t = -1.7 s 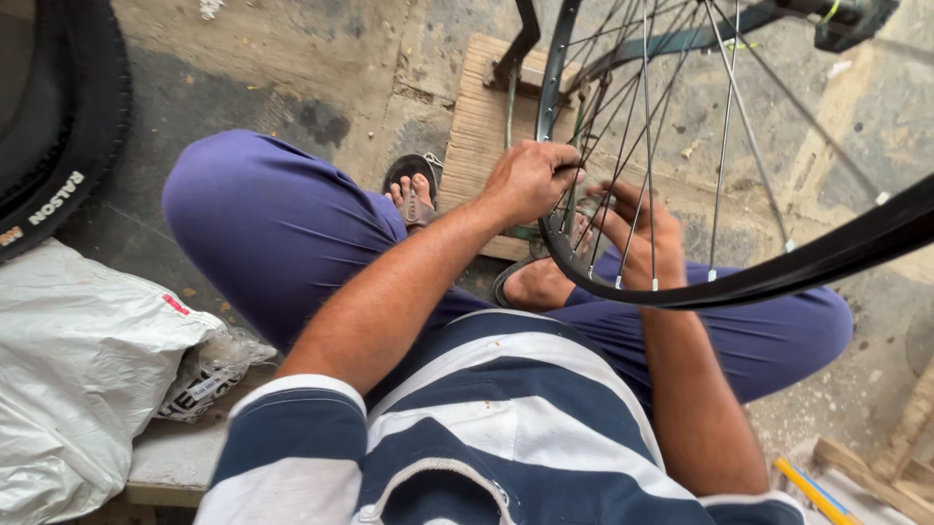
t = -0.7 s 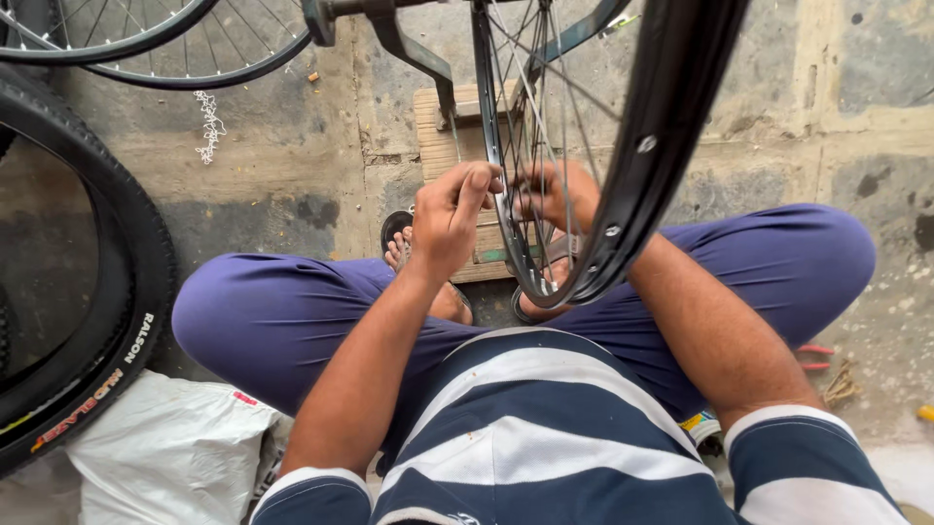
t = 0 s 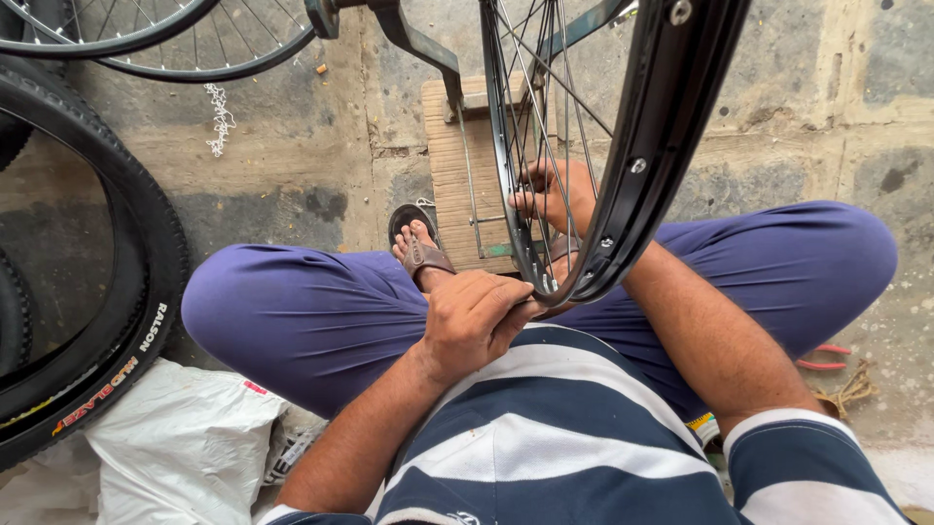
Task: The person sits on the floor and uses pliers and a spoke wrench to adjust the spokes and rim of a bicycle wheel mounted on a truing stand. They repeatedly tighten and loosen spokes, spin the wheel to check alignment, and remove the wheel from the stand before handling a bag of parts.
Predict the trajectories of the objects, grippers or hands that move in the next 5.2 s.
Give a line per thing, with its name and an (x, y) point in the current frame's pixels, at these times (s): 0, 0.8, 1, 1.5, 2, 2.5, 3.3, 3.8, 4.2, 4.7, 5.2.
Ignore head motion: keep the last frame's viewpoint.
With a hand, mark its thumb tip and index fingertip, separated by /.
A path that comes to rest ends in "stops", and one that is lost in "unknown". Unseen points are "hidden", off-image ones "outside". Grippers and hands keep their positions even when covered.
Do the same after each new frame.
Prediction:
black spoked bicycle wheel: (598, 102) (609, 103) (611, 102) (617, 97) (618, 98) (618, 89) (623, 88) (625, 85) (627, 88) (622, 86) (632, 73)
round metal spoke wrench: (522, 185) (516, 192) (522, 182) (559, 152) (563, 152) (564, 152) (544, 170) (522, 191) (515, 195) (530, 173) (559, 140)
left hand: (542, 306)/(526, 287) (544, 305)/(531, 289) (570, 320)/(542, 283) (531, 282)/(521, 267) (535, 292)/(525, 267) (541, 295)/(533, 272) (541, 299)/(538, 271) (546, 297)/(541, 271) (545, 297)/(540, 270) (583, 315)/(555, 264) (530, 272)/(518, 259)
right hand: (507, 200)/(525, 185) (511, 211)/(517, 193) (515, 196)/(519, 178) (568, 148)/(571, 135) (568, 150)/(573, 140) (570, 145)/(575, 136) (553, 164)/(549, 153) (517, 208)/(528, 184) (517, 207)/(509, 187) (532, 179)/(522, 161) (567, 137)/(566, 121)

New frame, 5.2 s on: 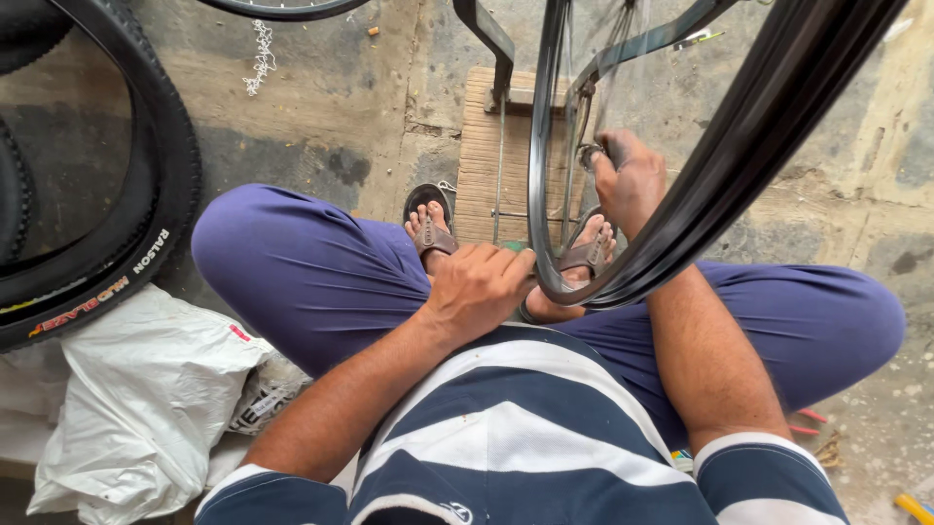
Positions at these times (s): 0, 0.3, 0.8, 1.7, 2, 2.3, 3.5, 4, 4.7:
black spoked bicycle wheel: (679, 102) (673, 108) (668, 87) (667, 92) (640, 26) outside outside outside hidden
round metal spoke wrench: (588, 155) (590, 158) hidden hidden hidden hidden hidden hidden (554, 205)
left hand: (532, 278)/(524, 262) (535, 291)/(528, 266) (539, 289)/(535, 266) (538, 291)/(539, 268) (522, 270)/(528, 256) (486, 200)/(481, 188) (489, 175)/(489, 166) (514, 103)/(493, 87) (476, 201)/(475, 209)
right hand: (597, 153)/(600, 137) (598, 156)/(599, 141) (570, 205)/(570, 176) (565, 205)/(566, 179) (551, 201)/(550, 187) (550, 205)/(547, 199) (566, 193)/(567, 189) outside unknown

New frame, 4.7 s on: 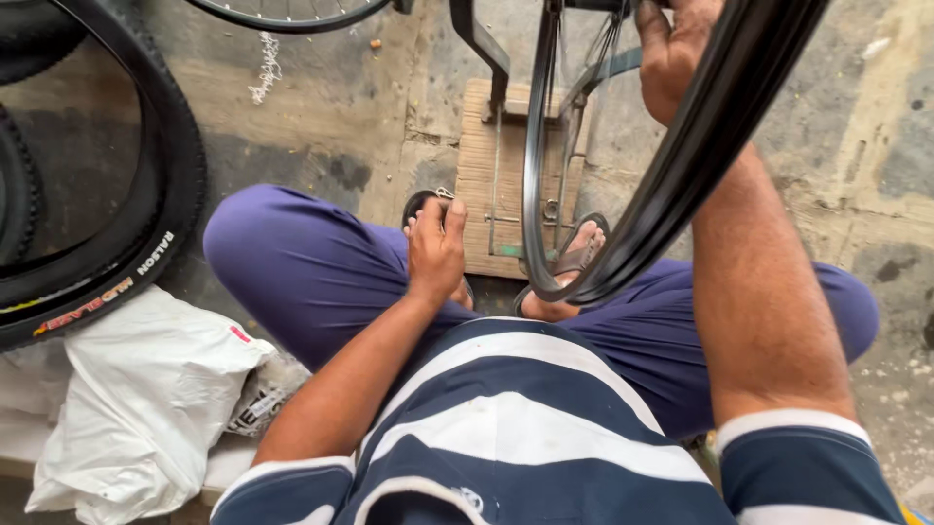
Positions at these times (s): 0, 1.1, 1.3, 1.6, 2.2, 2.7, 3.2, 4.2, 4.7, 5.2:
black spoked bicycle wheel: hidden (612, 118) (612, 118) (612, 118) outside outside outside outside outside outside
metal truing stand with wooden base: (522, 124) (522, 124) (522, 124) (522, 124) (522, 124) (522, 124) (527, 87) (533, 98) (524, 118) (524, 118)
left hand: (474, 208)/(473, 216) (481, 213)/(475, 213) (481, 213)/(476, 211) (537, 277)/(501, 177) (630, 215)/(610, 127) outside outside outside outside outside

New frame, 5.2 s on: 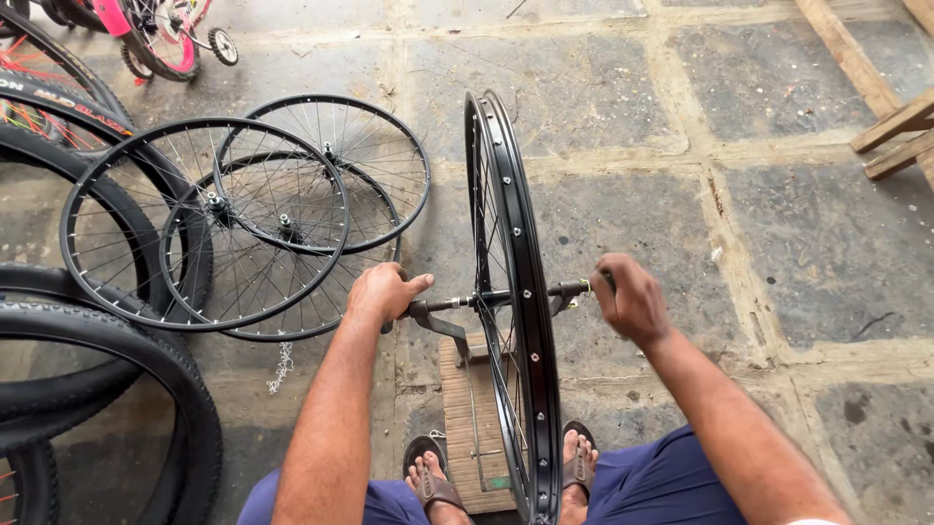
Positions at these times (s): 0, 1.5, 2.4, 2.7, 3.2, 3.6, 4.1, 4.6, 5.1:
black spoked bicycle wheel: (511, 299) (561, 313) (448, 160) (429, 134) (411, 181) (420, 232) stops
round metal spoke wrench: hidden (533, 436) (533, 436) (533, 436) (533, 436) (533, 436) (557, 428) (581, 342) (581, 342)
metal truing stand with wooden base: (485, 365) (485, 365) (485, 365) (485, 365) (481, 365) (493, 386) stops
left hand: (434, 278)/(402, 283) (603, 203)/(578, 182) unknown
right hand: (590, 264)/(599, 266) (651, 280)/(643, 259) (638, 291)/(640, 264) (619, 303)/(606, 270) (577, 275)/(578, 286) (613, 319)/(611, 320) (545, 423)/(549, 408) (579, 347)/(604, 334) (581, 280)/(589, 285)

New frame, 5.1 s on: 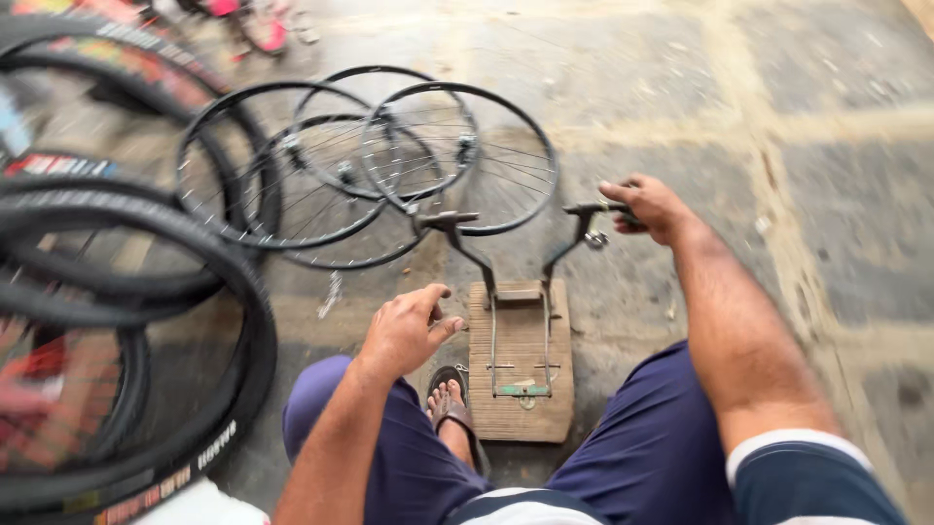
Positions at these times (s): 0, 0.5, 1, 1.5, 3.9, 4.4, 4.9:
metal truing stand with wooden base: (520, 314) (597, 304) (887, 408) outside hidden hidden hidden
white plastic sack: hidden hidden hidden hidden outside (251, 479) (315, 459)
left hand: (458, 322)/(443, 291) (455, 325)/(436, 295) (501, 340)/(495, 308) (519, 336)/(516, 307) outside (300, 392)/(301, 397) (236, 484)/(235, 517)
right hand: (594, 179)/(602, 189) (763, 153)/(765, 177) outside outside unknown

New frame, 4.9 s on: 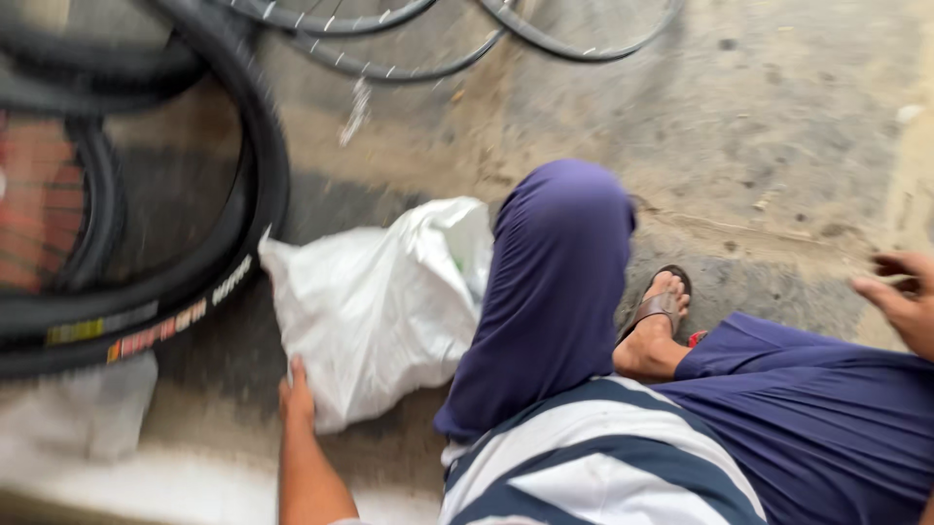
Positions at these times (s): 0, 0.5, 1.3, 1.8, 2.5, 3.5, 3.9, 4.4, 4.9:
white plastic sack: (379, 314) (369, 279) hidden hidden (273, 434) stops
clear plastic bag of dark parts: hidden hidden hidden (624, 229) (572, 196) (307, 252) (299, 250) stops
small clear plastic bag of parts: hidden hidden hidden hidden (506, 169) (403, 254) (377, 246) stops
small teal packet: hidden hidden hidden (608, 168) (608, 168) (608, 168) (608, 168) (578, 182) hidden
small teal packet: hidden hidden hidden (497, 131) (497, 131) (497, 131) (497, 131) (497, 131) (503, 156)
left hand: (294, 330)/(286, 355) (309, 273)/(289, 277) unknown
right hand: (828, 279)/(849, 257) (821, 326)/(845, 277) unknown

